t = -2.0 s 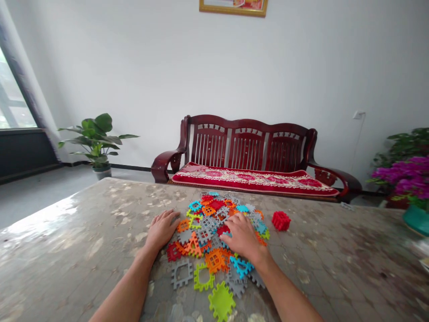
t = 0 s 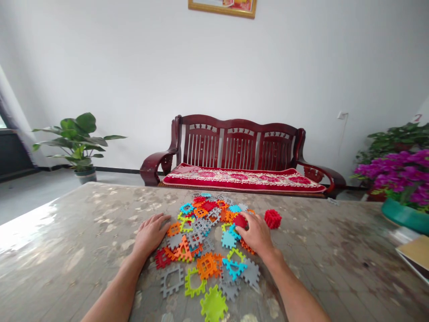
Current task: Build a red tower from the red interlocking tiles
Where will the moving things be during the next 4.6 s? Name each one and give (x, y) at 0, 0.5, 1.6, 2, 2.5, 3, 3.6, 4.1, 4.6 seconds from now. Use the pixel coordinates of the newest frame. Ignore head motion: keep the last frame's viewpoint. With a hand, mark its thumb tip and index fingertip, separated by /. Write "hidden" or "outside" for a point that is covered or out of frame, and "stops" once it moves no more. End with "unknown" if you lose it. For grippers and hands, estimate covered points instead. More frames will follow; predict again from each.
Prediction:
red square interlocking tile: (241, 222) (274, 209) (273, 214) stops
red cut-out interlocking tile: (163, 259) (163, 259) (163, 259) (163, 259) (162, 258) (171, 255) (224, 228) (235, 223) (239, 224)
left hand: (168, 223)/(169, 218) (168, 223)/(169, 218) (164, 222)/(168, 216) (162, 221)/(167, 215) (155, 218)/(160, 212) (157, 219)/(162, 213) stops
right hand: (240, 225)/(241, 213) (272, 211)/(276, 205) (205, 244)/(199, 229) (188, 257)/(183, 244) (171, 260)/(162, 254) (174, 252)/(165, 249) (234, 229)/(225, 228) (246, 226)/(237, 222) (241, 228)/(241, 216)

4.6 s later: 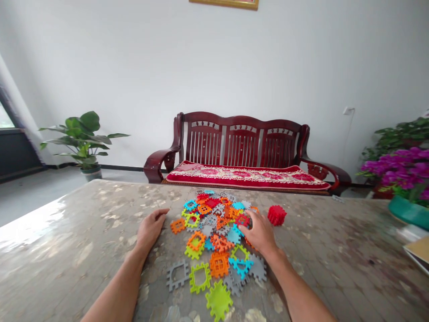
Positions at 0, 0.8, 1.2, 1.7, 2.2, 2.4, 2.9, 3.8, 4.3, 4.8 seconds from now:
red cut-out interlocking tile: (243, 221) (278, 207) stops
pile of multicolored interlocking tiles: (214, 238) (214, 238) (214, 238) (214, 238) (214, 238) (218, 238) (218, 236) (212, 231) stops
left hand: (164, 216)/(168, 212) (163, 215)/(167, 212) (164, 215)/(168, 212) (165, 216)/(168, 212) (198, 217)/(199, 215) (225, 267)/(227, 241) (218, 290)/(229, 261) (180, 251)/(193, 245) (201, 188)/(198, 186) unknown
right hand: (244, 224)/(245, 213) (275, 209)/(281, 203) (278, 211)/(286, 204) (258, 212)/(258, 205) (229, 231)/(228, 217) (236, 227)/(234, 217) (236, 233)/(235, 223) (240, 219)/(235, 218) (225, 195)/(227, 190) (218, 191)/(217, 191)

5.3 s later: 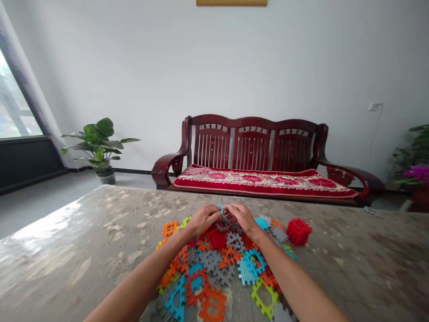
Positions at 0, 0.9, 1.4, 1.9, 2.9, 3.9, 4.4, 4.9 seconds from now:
red square interlocking tile: hidden hidden hidden hidden (238, 222) (266, 226) (264, 226) (302, 219)
left hand: (220, 213)/(220, 222) (208, 287)/(222, 268) (167, 225)/(169, 214) (177, 221)/(180, 214) (172, 217)/(176, 215) (175, 222)/(179, 220) stops
right hand: (228, 204)/(222, 209) (245, 233)/(243, 220) (250, 264)/(248, 239) (249, 229)/(248, 221) (247, 217)/(240, 219) (270, 230)/(268, 218) (267, 230)/(266, 221) (303, 224)/(309, 216)

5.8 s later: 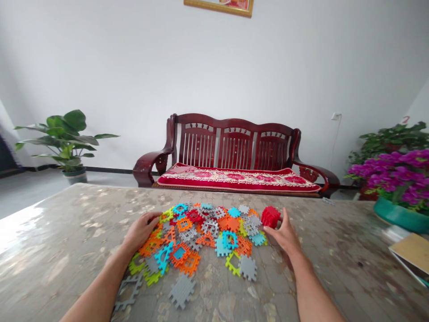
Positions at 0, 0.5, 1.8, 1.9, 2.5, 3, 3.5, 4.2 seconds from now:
red triangular interlocking tile: hidden hidden hidden hidden (207, 212) (241, 208) (250, 210) (250, 210)
red square interlocking tile: (194, 217) (194, 217) (194, 217) (194, 217) (194, 217) (194, 217) (194, 217) (235, 226)
right hand: (266, 224)/(285, 208) (268, 222)/(283, 209) (220, 222)/(218, 204) (211, 224)/(208, 204) (212, 212)/(206, 206) (242, 208)/(241, 201) (204, 227)/(200, 218) (250, 227)/(240, 219)

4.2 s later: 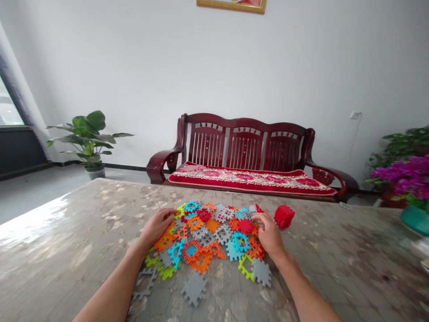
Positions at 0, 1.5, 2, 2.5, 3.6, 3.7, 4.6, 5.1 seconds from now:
red square interlocking tile: (246, 226) (282, 206) (288, 208) stops
red window interlocking tile: hidden hidden hidden hidden hidden hidden (249, 220) (264, 207)
right hand: (261, 229)/(250, 220) (279, 209)/(285, 202) (288, 210)/(296, 205) (279, 209)/(281, 202) (240, 224)/(235, 227) (242, 221)/(236, 224) (251, 225)/(250, 212) (264, 211)/(266, 202)

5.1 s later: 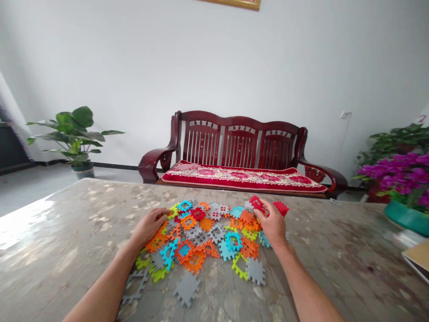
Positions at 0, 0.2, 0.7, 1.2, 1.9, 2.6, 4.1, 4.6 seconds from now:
red window interlocking tile: (258, 205) (277, 200) (280, 207) (279, 207) (278, 207) (278, 206) (278, 206) hidden
red cut-out interlocking tile: (198, 215) (198, 215) (198, 215) (198, 215) (198, 215) (201, 215) (244, 215) (275, 202)
right hand: (257, 209)/(259, 200) (275, 203)/(277, 198) (279, 206)/(286, 201) (270, 210)/(291, 198) (273, 204)/(280, 195) (208, 221)/(197, 215) (245, 219)/(244, 208) (272, 203)/(274, 198)

